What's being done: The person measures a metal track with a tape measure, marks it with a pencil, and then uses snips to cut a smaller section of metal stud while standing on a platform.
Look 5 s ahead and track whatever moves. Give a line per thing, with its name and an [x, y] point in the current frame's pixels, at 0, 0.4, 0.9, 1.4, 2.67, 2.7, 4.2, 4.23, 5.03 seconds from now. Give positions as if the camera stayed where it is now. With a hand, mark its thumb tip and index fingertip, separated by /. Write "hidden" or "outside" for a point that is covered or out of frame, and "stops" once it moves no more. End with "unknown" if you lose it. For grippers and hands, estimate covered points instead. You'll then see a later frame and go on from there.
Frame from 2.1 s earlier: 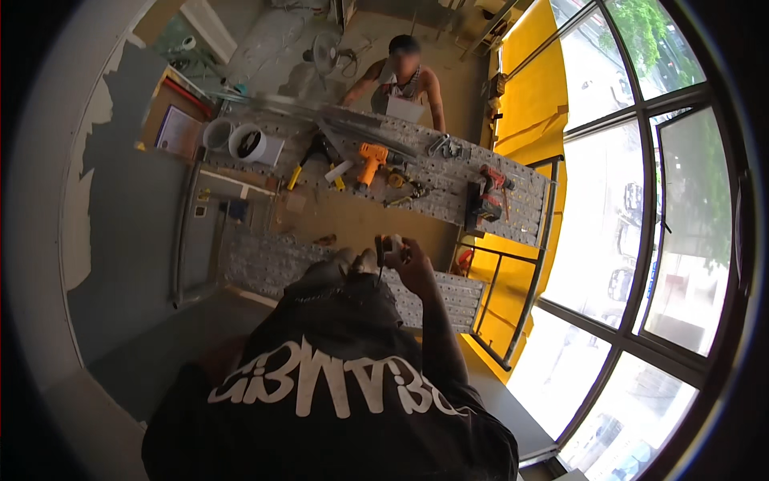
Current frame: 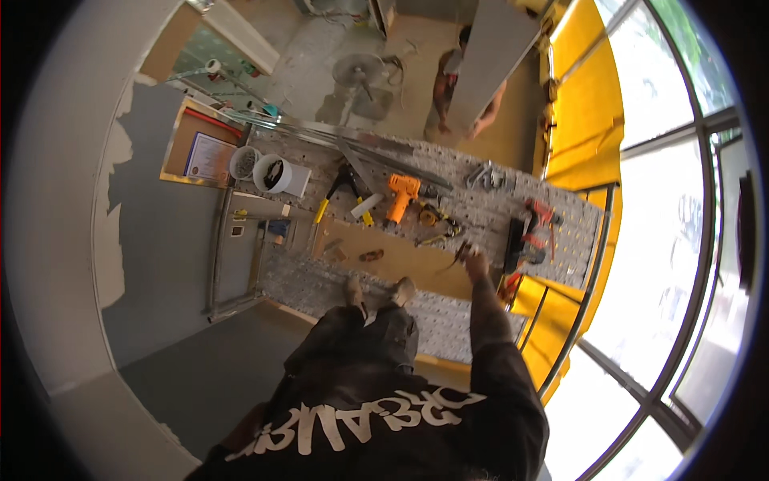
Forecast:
silver tape measure: [466, 251] [480, 220] [488, 221] hidden [487, 220] stops
metal track: [361, 138] [361, 138] [361, 138] [363, 136] [244, 267] [236, 270] [305, 339] [302, 346] [324, 405]
left hand: [265, 410]/[263, 408] [337, 284]/[337, 264] [398, 244]/[400, 224] [353, 379]/[337, 367] [278, 230]/[295, 220] [265, 229]/[285, 217] [294, 383]/[308, 382] [292, 388]/[308, 386] [339, 411]/[332, 410]
right hand: [464, 257]/[469, 256] [479, 222]/[484, 224] [501, 217]/[508, 220] [423, 157]/[423, 150] [392, 328]/[397, 326] [381, 332]/[387, 328] [431, 289]/[431, 285] [431, 286]/[431, 283] [417, 238]/[420, 232]

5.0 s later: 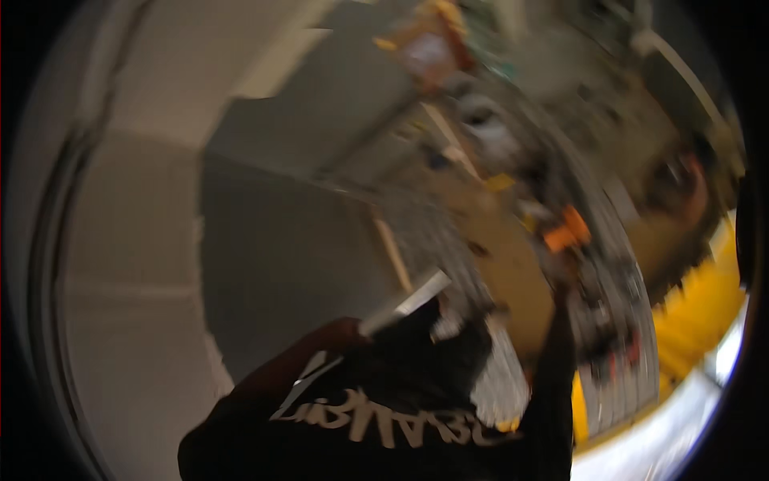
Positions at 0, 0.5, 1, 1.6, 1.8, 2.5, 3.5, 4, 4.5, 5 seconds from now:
yellow and black tape measure: hidden hidden [532, 267] [458, 247] [466, 264] [491, 289] [481, 173] [463, 167] [467, 172] [479, 172]
metal track: [367, 327] [350, 327] [372, 237] [430, 208] [440, 237] [405, 138] [448, 149] [425, 137] [431, 138] [449, 131]
left hand: [368, 342]/[360, 335] [358, 340]/[360, 332] [372, 249]/[369, 243] [429, 237]/[433, 228] [441, 264]/[444, 255] [427, 167]/[428, 168] [437, 98]/[477, 139] [419, 61]/[459, 74] [432, 49]/[474, 73] [447, 35]/[495, 65]
right hand: [542, 271]/[548, 268] [556, 243]/[564, 236] [518, 266]/[531, 260] [452, 238]/[452, 233] [460, 255]/[456, 244] [447, 297]/[481, 281] [420, 172]/[462, 163] [413, 157]/[448, 159] [424, 163]/[465, 163] [440, 162]/[483, 161]

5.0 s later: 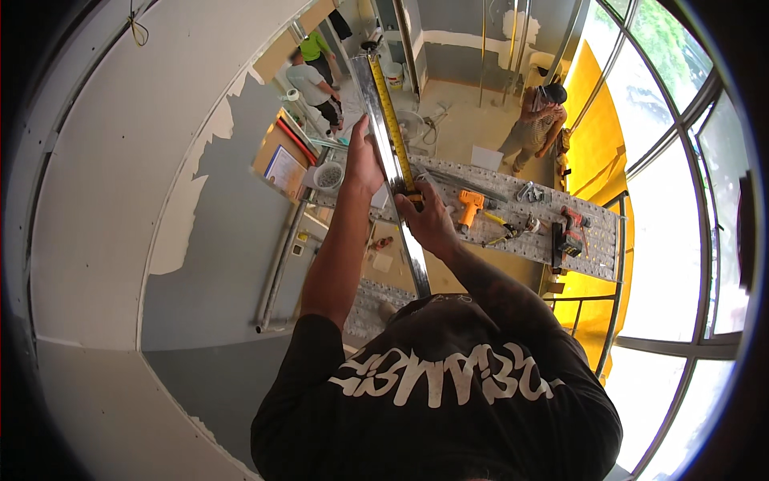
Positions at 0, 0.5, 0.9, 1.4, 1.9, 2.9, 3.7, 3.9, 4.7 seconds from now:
yellow and black tape measure: [413, 198] [419, 197] [425, 198] [423, 199] [432, 193] hidden [540, 241] stops
metal track: [392, 178] [398, 176] [406, 178] [403, 179] [409, 175] [439, 306] [421, 299] [407, 285] [405, 240]
yellow-handled tin snips: [507, 228] [507, 228] [507, 228] [507, 228] [507, 228] [507, 228] [498, 241] [504, 240] [487, 298]
left hand: [361, 116]/[395, 121] [367, 114]/[400, 126] [378, 114]/[405, 120] [376, 117]/[405, 126] [380, 113]/[408, 127] [436, 286]/[444, 301] [417, 280]/[421, 300] [403, 266]/[407, 285] [432, 215]/[426, 228]
right hand: [400, 200]/[417, 185] [404, 197]/[422, 183] [411, 199]/[427, 187] [409, 200]/[427, 186] [418, 193]/[432, 184] [530, 248]/[543, 247] [482, 249]/[481, 257] [491, 246]/[491, 251] [478, 304]/[491, 300]

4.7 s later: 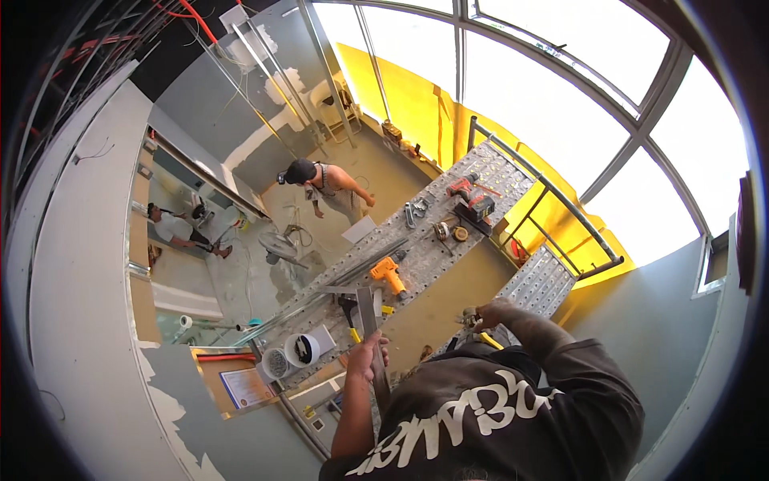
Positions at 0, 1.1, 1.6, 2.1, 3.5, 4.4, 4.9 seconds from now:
metal track: [379, 367] [352, 320] [348, 354] [354, 367] [401, 351] [413, 339] [427, 374]
yellow-handled tin snips: [476, 325] [417, 288] [409, 307] [413, 318] [436, 321] [452, 304] [456, 274]
left hand: [375, 331]/[382, 342] [364, 293]/[359, 302] [361, 306]/[352, 313] [366, 317]/[358, 324] [394, 334]/[405, 328] [406, 314]/[414, 311] [417, 349]/[422, 353]
right hand: [475, 333]/[479, 317] [445, 298]/[430, 280] [437, 317]/[421, 296] [441, 328]/[425, 306] [467, 329]/[448, 309] [472, 313]/[458, 297] [450, 288]/[459, 277]

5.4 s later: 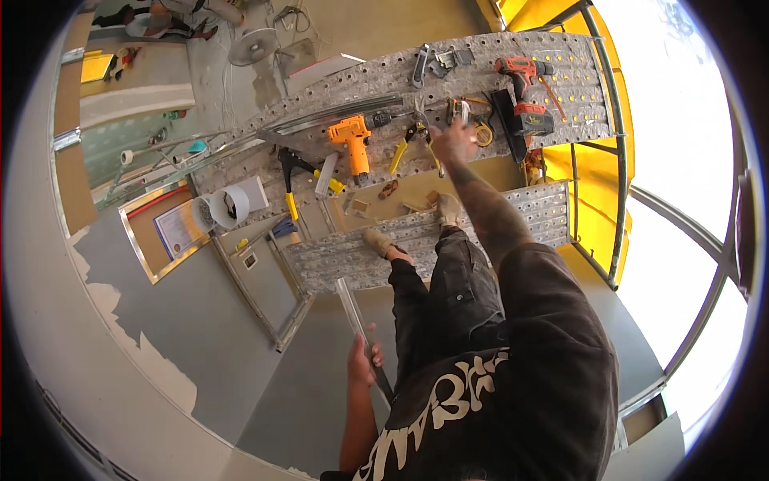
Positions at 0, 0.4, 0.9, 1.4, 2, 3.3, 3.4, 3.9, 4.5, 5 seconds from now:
yellow and black tape measure: [482, 135] [471, 144] [375, 332] [418, 326] [329, 413] [225, 368] [225, 367] [230, 372] [447, 186] [474, 157]
metal track: [365, 349] [362, 345] [339, 307] [271, 294] [208, 355] [224, 341] [222, 342] [221, 351] [215, 340] [332, 357]
left hand: [357, 334]/[372, 327] [374, 324]/[373, 320] [365, 306]/[366, 296] [269, 290]/[277, 285] [189, 353]/[191, 332] [160, 325]/[174, 302] [158, 327]/[171, 304] [155, 329]/[176, 320] [161, 332]/[180, 321] [307, 337]/[333, 337]
right hand: [429, 131]/[463, 119] [458, 155]/[476, 140] [365, 338]/[371, 283] [410, 333]/[413, 300] [323, 405]/[313, 371] [227, 366]/[230, 330] [227, 366]/[229, 329] [229, 368]/[231, 329] [432, 189]/[458, 164] [456, 139]/[476, 122]

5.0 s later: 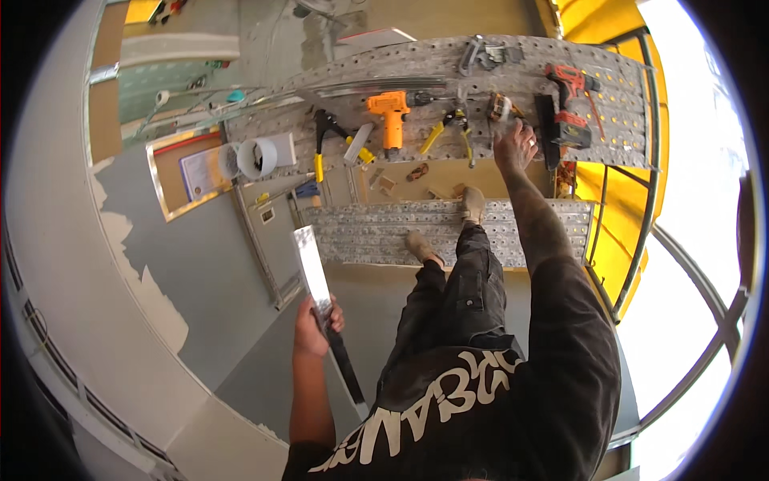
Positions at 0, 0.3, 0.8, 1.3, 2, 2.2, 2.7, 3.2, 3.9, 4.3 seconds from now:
yellow and black tape measure: [510, 154] [524, 145] stops
metal track: [327, 319] [340, 308] [321, 293] [287, 275] [288, 270] [290, 273] [284, 286] [282, 290] [246, 295] [240, 298]
yellow-handled tin snips: [454, 121] [454, 125] [479, 141] [350, 320] [318, 329] [326, 324] [329, 318] [332, 304] [263, 373] [253, 370]
left hand: [307, 293]/[332, 299] [323, 276]/[348, 284] [307, 264]/[330, 270] [293, 248]/[305, 251] [302, 250]/[301, 240] [303, 250]/[301, 242] [299, 262]/[296, 253] [296, 261]/[290, 252] [213, 270]/[250, 280] [204, 272]/[242, 283]
right hand: [495, 134]/[517, 122] [436, 140]/[475, 129] [466, 146]/[480, 144] [394, 328]/[405, 292] [362, 333]/[379, 304] [370, 330]/[383, 297] [374, 326]/[384, 288] [373, 307]/[380, 278] [326, 378]/[326, 331] [310, 370]/[294, 324]

